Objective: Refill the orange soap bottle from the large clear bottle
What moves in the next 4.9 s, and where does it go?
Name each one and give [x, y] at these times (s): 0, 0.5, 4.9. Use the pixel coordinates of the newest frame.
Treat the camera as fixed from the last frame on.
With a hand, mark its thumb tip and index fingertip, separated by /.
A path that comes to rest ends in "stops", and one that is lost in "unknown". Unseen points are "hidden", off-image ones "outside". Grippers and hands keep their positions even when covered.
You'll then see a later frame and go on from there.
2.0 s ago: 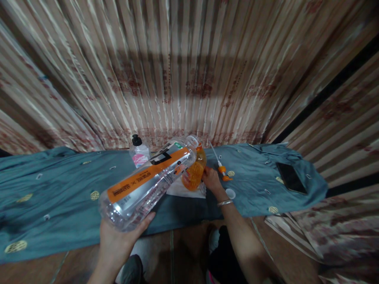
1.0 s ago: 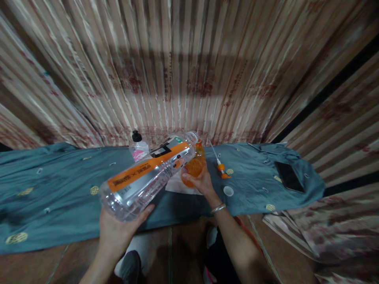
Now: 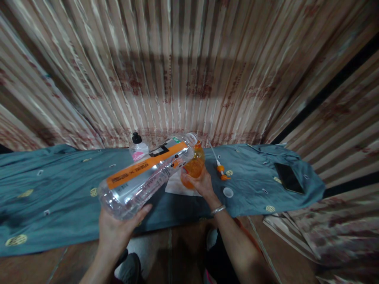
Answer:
large clear bottle with orange label: [147, 177] [144, 177] [140, 178]
left hand: [150, 200]/[130, 184] [149, 198]/[134, 186] [139, 191]/[120, 177]

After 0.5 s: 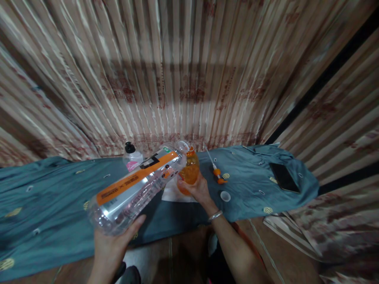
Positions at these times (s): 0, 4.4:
left hand: [144, 210]/[128, 197] [133, 204]/[114, 189]

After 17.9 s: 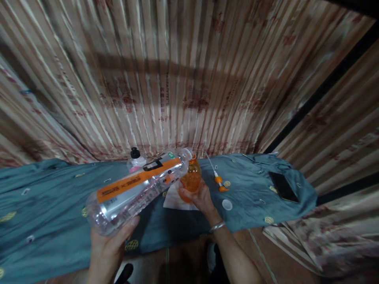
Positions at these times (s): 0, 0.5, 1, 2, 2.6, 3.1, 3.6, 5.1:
left hand: [142, 212]/[120, 190] [145, 213]/[125, 190] [146, 214]/[126, 193] [143, 212]/[125, 197] [141, 212]/[123, 198] [142, 215]/[126, 205] [139, 212]/[127, 194] [138, 212]/[125, 197]

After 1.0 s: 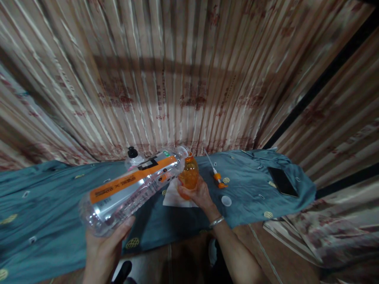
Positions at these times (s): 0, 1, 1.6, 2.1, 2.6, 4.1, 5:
left hand: [143, 212]/[123, 192] [140, 211]/[122, 197] [138, 211]/[121, 198] [139, 213]/[124, 204] [135, 211]/[123, 193] [134, 211]/[122, 197] [135, 210]/[117, 187]

